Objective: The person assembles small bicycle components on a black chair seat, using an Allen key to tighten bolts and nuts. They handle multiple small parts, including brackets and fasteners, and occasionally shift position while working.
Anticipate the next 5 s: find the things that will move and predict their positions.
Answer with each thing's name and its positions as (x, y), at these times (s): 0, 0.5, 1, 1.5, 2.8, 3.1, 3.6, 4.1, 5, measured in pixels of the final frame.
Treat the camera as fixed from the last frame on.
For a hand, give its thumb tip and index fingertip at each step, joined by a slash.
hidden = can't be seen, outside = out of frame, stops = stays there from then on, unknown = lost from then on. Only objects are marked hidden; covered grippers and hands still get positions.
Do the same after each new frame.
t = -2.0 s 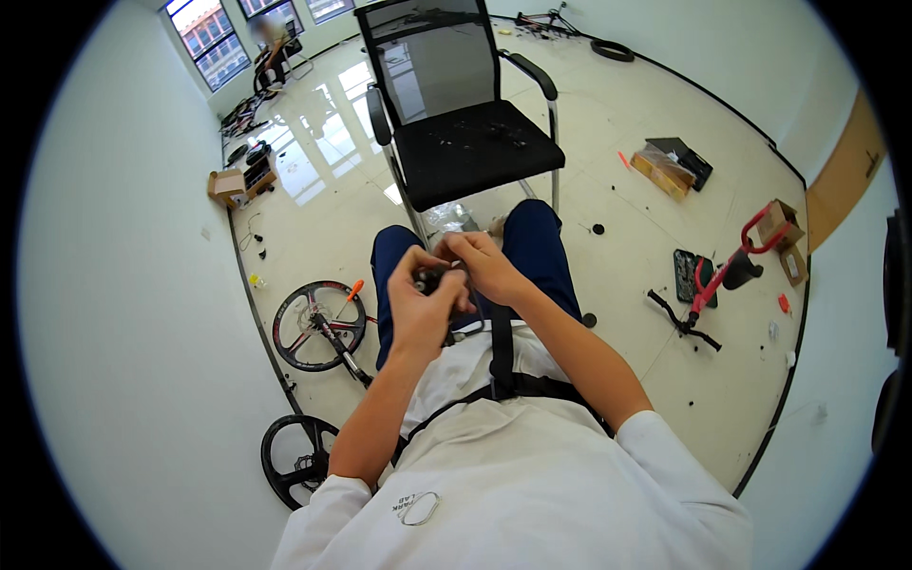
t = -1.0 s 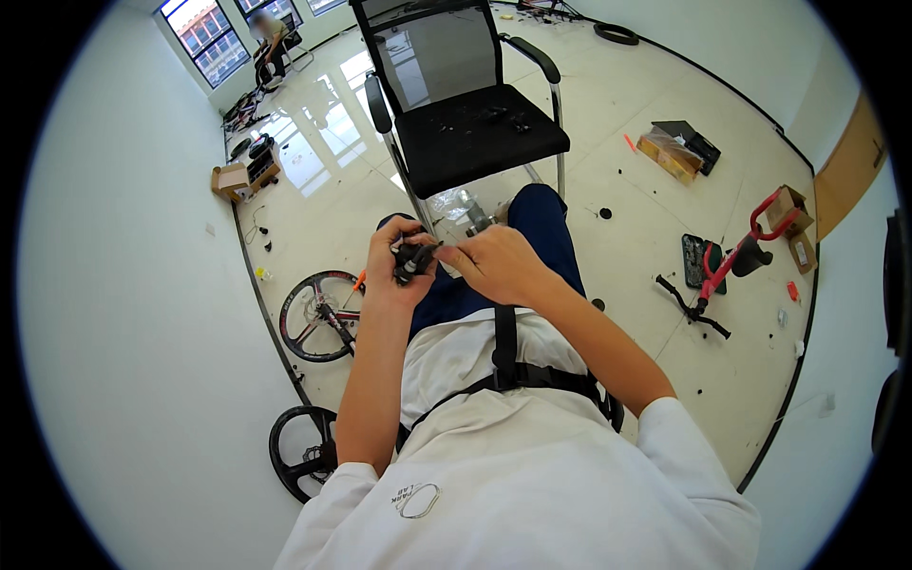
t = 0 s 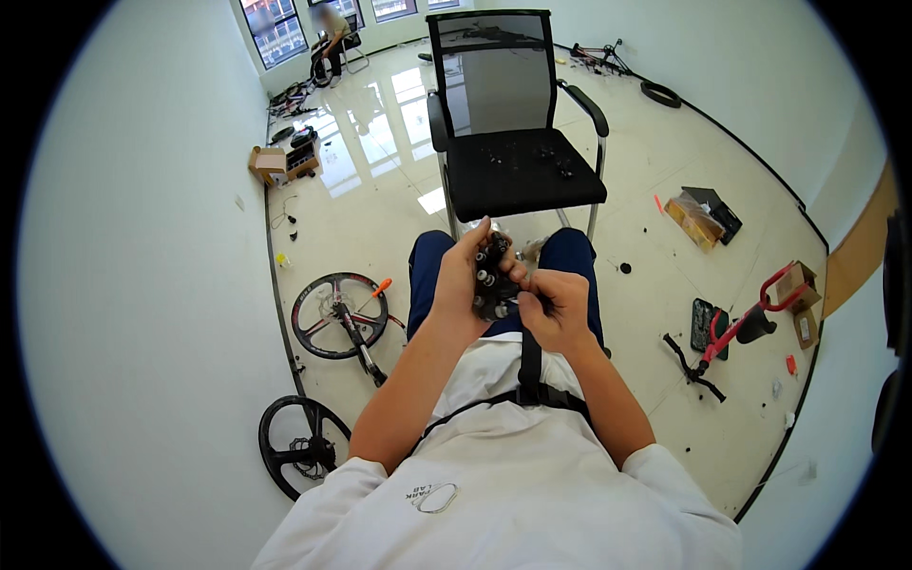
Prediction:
black brake caliper with silver bolts: (492, 278) (571, 312) (557, 280) (571, 281) (561, 283) (555, 278) (540, 289) (540, 269) (528, 274)
black Allen key: (530, 294) (606, 250) (648, 304) (662, 303) (647, 296) (641, 305) (620, 330) (601, 337) hidden
left hand: (491, 221)/(509, 242) (564, 317)/(575, 291) (535, 301)/(539, 241) (522, 305)/(526, 268) (524, 301)/(534, 272) (515, 294)/(526, 263) (549, 314)/(551, 259) (536, 291)/(532, 258) (533, 284)/(520, 261)
right hand: (521, 301)/(539, 301) (605, 232)/(597, 264) (577, 313)/(595, 270) (588, 311)/(607, 264) (585, 305)/(587, 254) (579, 305)/(587, 260) (576, 293)/(583, 269) (550, 301)/(560, 279) (547, 289)/(549, 280)

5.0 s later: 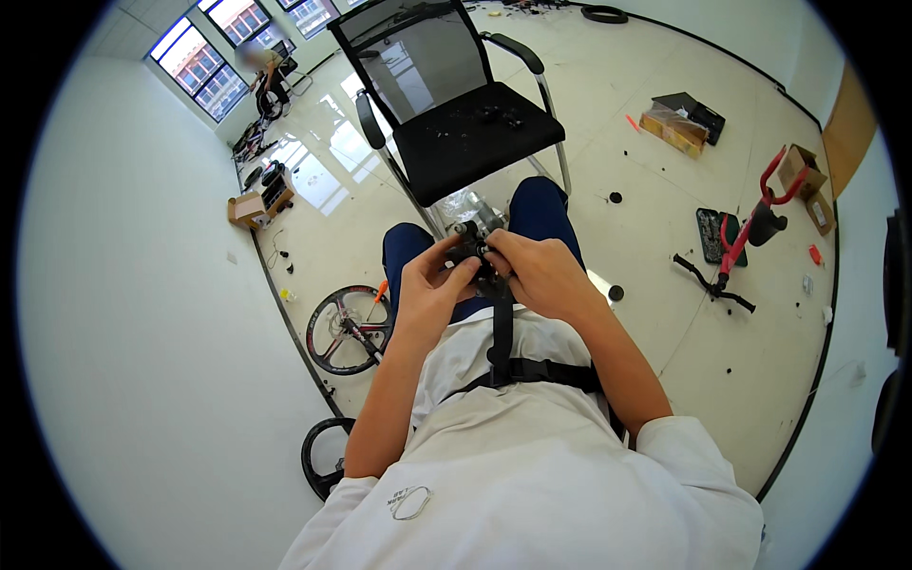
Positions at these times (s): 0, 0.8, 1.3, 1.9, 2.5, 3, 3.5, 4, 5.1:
black brake caliper with silver bolts: (472, 251) (460, 276) (486, 236) (435, 258) (411, 211) (406, 213) (416, 208) (432, 223) (412, 282)
black Allen key: hidden (485, 260) (471, 201) (463, 171) (453, 149) stops
small metal bolt: hidden hidden hidden hidden hidden hidden (414, 182) (429, 197) (476, 238)
left hand: (475, 260)/(464, 238) (439, 262)/(446, 257) (482, 211)/(483, 211) (438, 256)/(442, 249) (418, 239)/(429, 236) (405, 221)/(414, 220) (400, 174)/(409, 180) (414, 187)/(423, 191) (407, 277)/(413, 280)
right hand: (496, 260)/(496, 249) (495, 251)/(501, 263) (546, 215)/(553, 223) (472, 182)/(472, 180) (478, 132)/(481, 140) (466, 118)/(467, 125) (421, 181)/(421, 182) (436, 197)/(433, 196) (477, 238)/(482, 252)

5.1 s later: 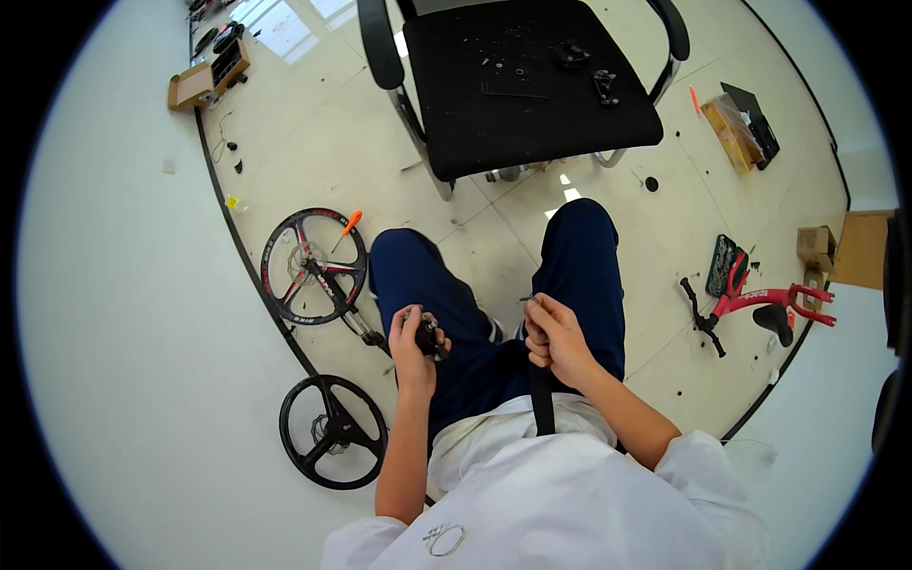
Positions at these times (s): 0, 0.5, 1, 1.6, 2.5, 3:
black brake caliper with silver bolts: (429, 338) (512, 294) (542, 87) (542, 87) (524, 70) (589, 47)
black brake caliper: (570, 54) (570, 54) (570, 54) (570, 54) (555, 50) (612, 43)
black brake caliper: (606, 88) (606, 88) (606, 88) (606, 88) (563, 66) (611, 66)
left hand: (415, 310)/(421, 308) (492, 299)/(492, 275) (465, 306)/(472, 298) (506, 149)/(505, 149) (523, 81)/(512, 67) unknown
right hand: (528, 301)/(529, 322) (514, 294)/(517, 289) (540, 136)/(540, 137) (536, 123)/(543, 101) (542, 74)/(563, 61) (732, 168)/(736, 147)

